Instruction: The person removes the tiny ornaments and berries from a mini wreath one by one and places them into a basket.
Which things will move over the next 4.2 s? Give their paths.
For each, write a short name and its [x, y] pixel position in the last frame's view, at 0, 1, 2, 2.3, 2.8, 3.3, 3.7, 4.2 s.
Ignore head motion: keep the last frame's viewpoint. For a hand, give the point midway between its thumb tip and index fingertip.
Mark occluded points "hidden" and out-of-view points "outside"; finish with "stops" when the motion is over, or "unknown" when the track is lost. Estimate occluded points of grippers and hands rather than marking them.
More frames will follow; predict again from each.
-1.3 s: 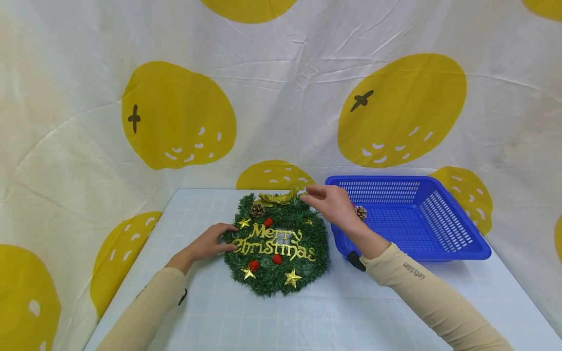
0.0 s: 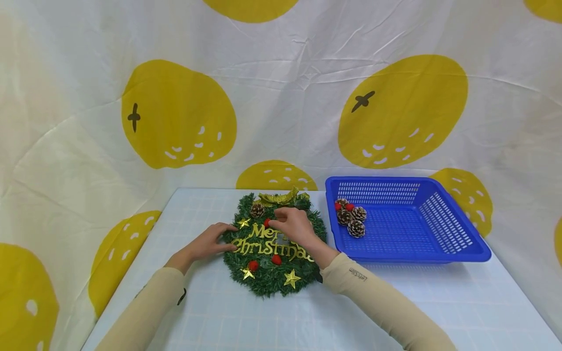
small red berry: [267, 223] [268, 222] [270, 221] [270, 220] [279, 205] [282, 202] [287, 194] [301, 176]
right hand: [269, 219] [263, 222] [264, 223] [267, 220] [275, 205] [279, 202] [283, 194] [298, 175]

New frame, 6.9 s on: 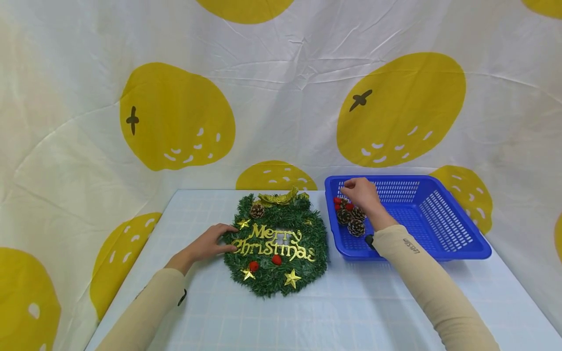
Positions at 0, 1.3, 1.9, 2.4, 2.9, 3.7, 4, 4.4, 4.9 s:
right hand: [344, 188] [320, 194] [306, 211] [291, 227] [279, 244] [272, 255] [272, 258] [272, 261] [273, 266]

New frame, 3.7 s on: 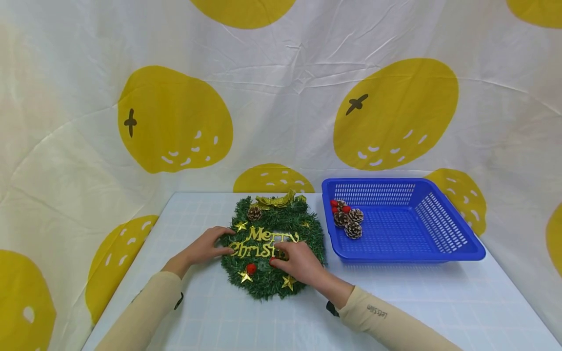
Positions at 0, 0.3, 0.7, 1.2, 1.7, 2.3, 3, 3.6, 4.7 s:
small red berry: [272, 261] [272, 261] [273, 261] [273, 261] [275, 256] [277, 246] [283, 203] [306, 180] [343, 182]
right hand: [270, 257] [270, 260] [270, 263] [270, 268] [271, 260] [273, 247] [279, 205] [303, 181] [343, 183]

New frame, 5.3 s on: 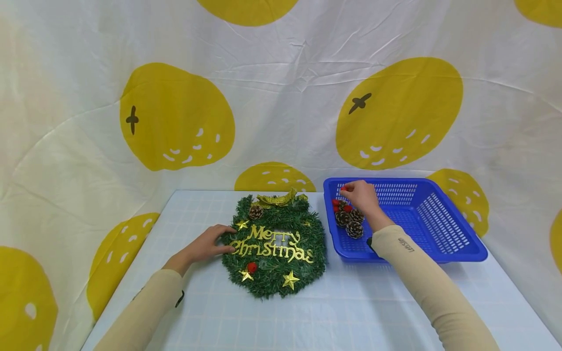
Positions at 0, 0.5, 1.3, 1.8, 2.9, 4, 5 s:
small red berry: [343, 188] [357, 197] [381, 212] stops
small pine cone: [256, 213] [256, 213] [256, 213] [256, 213] [257, 210] [255, 210] [263, 192]
right hand: [343, 191] [339, 186] [304, 182] [274, 189] [252, 210] [251, 212] [259, 190]

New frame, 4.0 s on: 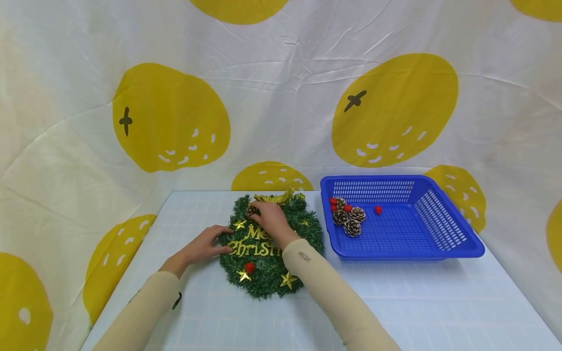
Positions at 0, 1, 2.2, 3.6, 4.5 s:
small pine cone: [252, 210] [259, 191] [294, 171] [333, 178] [341, 191]
right hand: [248, 212] [255, 190] [292, 165] [333, 174] [342, 187]

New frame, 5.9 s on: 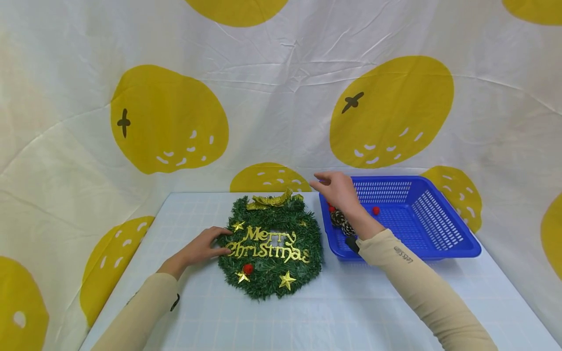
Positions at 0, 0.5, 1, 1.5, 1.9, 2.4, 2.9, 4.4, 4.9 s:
small red berry: [248, 268] [248, 268] [248, 268] [248, 268] [248, 268] [248, 268] hidden [255, 248] [262, 229]
right hand: [312, 180] [293, 195] [271, 220] [251, 245] [246, 254] [243, 258] [240, 265] [250, 253] [258, 230]

